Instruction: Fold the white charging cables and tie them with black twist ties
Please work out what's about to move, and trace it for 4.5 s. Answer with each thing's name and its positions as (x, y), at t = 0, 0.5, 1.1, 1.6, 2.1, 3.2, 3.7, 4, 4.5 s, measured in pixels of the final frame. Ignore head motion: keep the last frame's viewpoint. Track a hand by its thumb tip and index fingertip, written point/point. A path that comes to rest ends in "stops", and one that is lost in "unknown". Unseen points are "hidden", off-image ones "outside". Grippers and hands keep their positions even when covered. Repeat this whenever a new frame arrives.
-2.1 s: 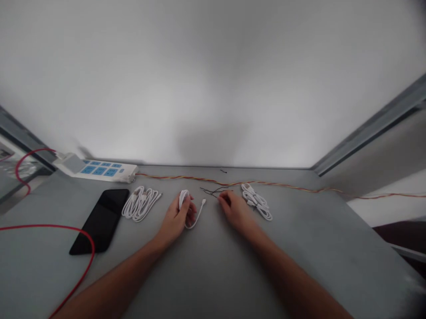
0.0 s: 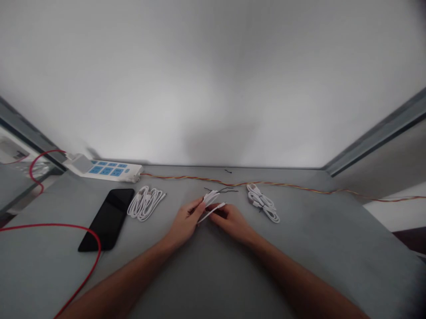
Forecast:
white charging cable: (208, 205) (210, 204) (213, 205) (212, 204) (215, 219) (238, 204) (249, 208) stops
white charging cable: (152, 204) (152, 204) (152, 204) (152, 204) (152, 204) hidden (203, 213) (207, 213) (205, 208)
black twist tie: (203, 210) (201, 211) (209, 208) (212, 210) (215, 212) hidden hidden hidden hidden
left hand: (207, 202)/(213, 207) (208, 206)/(214, 198) (206, 212)/(216, 200) (206, 216)/(215, 201) (211, 220)/(218, 213) (171, 198)/(169, 193) (192, 203)/(197, 195) (205, 214)/(203, 209) (195, 202)/(196, 202)
right hand: (208, 213)/(200, 214) (205, 211)/(210, 220) (209, 208)/(213, 217) (209, 208)/(210, 217) (215, 212)/(218, 221) (238, 199)/(243, 210) (218, 211)/(213, 203) (220, 212)/(219, 210) (220, 203)/(222, 200)

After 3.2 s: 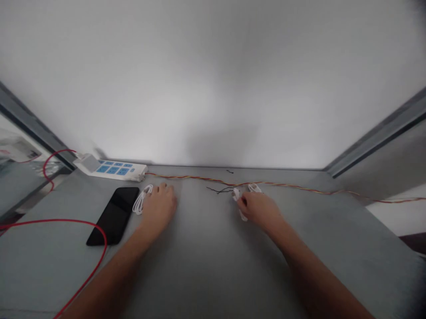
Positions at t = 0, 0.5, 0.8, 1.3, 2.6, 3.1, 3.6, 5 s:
white charging cable: (240, 203) (250, 205) stops
white charging cable: hidden (206, 211) (209, 211) (208, 206) (216, 208) (214, 204) (216, 197) (212, 197)
left hand: (174, 196)/(172, 192) (195, 201)/(200, 193) (208, 212)/(205, 208) (198, 201)/(199, 200) (218, 223)/(214, 220) (201, 201)/(200, 210) (174, 178)/(172, 172) (196, 204)/(197, 202)
right hand: (239, 198)/(245, 209) (220, 209)/(215, 201) (222, 211)/(221, 209) (222, 201)/(224, 198) (220, 205)/(225, 215) (233, 190)/(233, 200) (284, 175)/(271, 174) (228, 203)/(224, 201)

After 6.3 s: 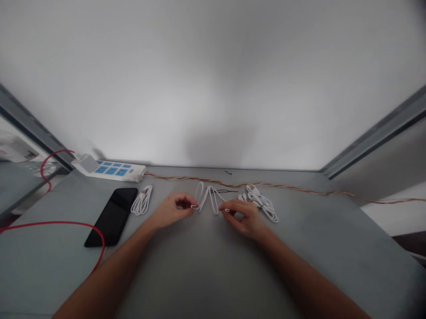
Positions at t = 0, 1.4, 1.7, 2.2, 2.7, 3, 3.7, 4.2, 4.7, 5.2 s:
left hand: (195, 209)/(197, 206) (193, 199)/(192, 202) (195, 200)/(190, 203) (197, 209)/(193, 205) (206, 205)/(194, 206) (203, 199)/(199, 203) (214, 216)/(212, 201) (205, 206)/(205, 198) (206, 204)/(202, 200) (202, 198)/(196, 199)
right hand: (225, 212)/(218, 211) (226, 200)/(224, 202) (218, 207)/(226, 206) (217, 215)/(225, 208) (213, 209)/(227, 205) (215, 207)/(229, 206) (214, 214)/(222, 212) (216, 205)/(230, 205) (220, 200)/(233, 204) (224, 197)/(238, 202)

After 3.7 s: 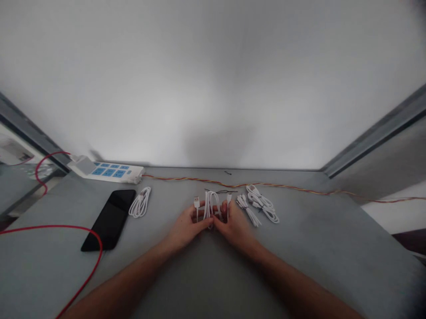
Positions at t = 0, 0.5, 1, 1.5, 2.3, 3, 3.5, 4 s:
white charging cable: (211, 206) (212, 201) (212, 197) (210, 195) (211, 198) (214, 204) stops
left hand: (214, 218)/(211, 202) (204, 207)/(205, 199) (206, 206)/(202, 201) (201, 200)/(195, 200) (204, 204)/(201, 196) (199, 201)/(206, 202) (207, 208)/(209, 204) (214, 218)/(213, 214)
right hand: (214, 216)/(222, 213) (216, 206)/(230, 206) (219, 202)/(233, 205) (224, 199)/(238, 204) (219, 202)/(232, 204) (217, 204)/(231, 207) (216, 205)/(231, 205) (214, 207)/(230, 207)

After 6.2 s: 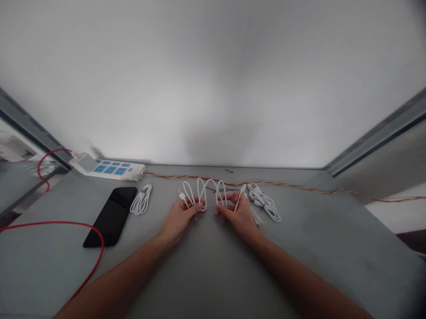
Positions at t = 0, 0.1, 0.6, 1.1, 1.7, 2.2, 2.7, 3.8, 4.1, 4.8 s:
white charging cable: (211, 194) (211, 194) (211, 196) (213, 212) (209, 212) (214, 214) (211, 205) (199, 198) stops
black twist tie: (221, 191) (221, 191) (221, 191) (221, 191) (221, 191) (221, 191) (221, 191) (223, 183) (227, 184) (233, 177)
left hand: (205, 202)/(202, 200) (205, 203)/(202, 200) (206, 205)/(205, 203) (204, 215)/(214, 209) (206, 223)/(204, 198) (210, 224)/(211, 208) (210, 213)/(217, 210) (196, 196)/(204, 204) stops
right hand: (217, 204)/(234, 200) (216, 204)/(233, 200) (215, 205)/(229, 200) (216, 203)/(216, 217) (209, 216)/(207, 214) (210, 212)/(212, 213) (219, 201)/(212, 197) (236, 190)/(233, 189) (241, 187)/(237, 188) (247, 184)/(242, 179)

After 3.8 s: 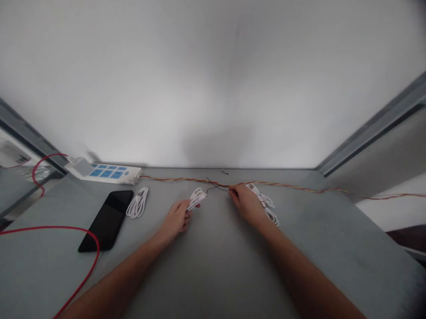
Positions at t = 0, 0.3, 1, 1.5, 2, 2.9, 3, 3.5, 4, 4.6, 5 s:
white charging cable: (195, 200) (194, 199) (195, 200) (203, 204) (208, 209) (208, 212) (209, 215) (205, 218) (215, 211) (235, 205) (235, 205)
white charging cable: (137, 203) (137, 203) (137, 203) (137, 203) (137, 203) (137, 203) (137, 203) (137, 203) (137, 203) (187, 207) (197, 209)
black twist tie: (219, 185) (223, 186) (228, 178) (193, 202) (205, 212) (209, 207) (209, 210) (205, 215) (215, 208) (239, 209) (239, 209)
left hand: (192, 198)/(200, 206) (190, 198)/(200, 204) (191, 200)/(200, 207) (198, 204)/(203, 205) (202, 214)/(206, 202) (199, 227)/(209, 203) (198, 222)/(206, 199) (201, 214)/(208, 212) (188, 201)/(185, 195) (186, 200)/(190, 190) (198, 210)/(195, 205)
right hand: (231, 191)/(228, 191) (236, 188)/(232, 189) (242, 185)/(236, 181) (210, 210)/(207, 209) (205, 212)/(205, 226) (211, 209)/(214, 220) (213, 212)/(215, 222) (207, 216)/(209, 225) (217, 208)/(222, 217) (208, 217)/(202, 214) (208, 216)/(200, 213)

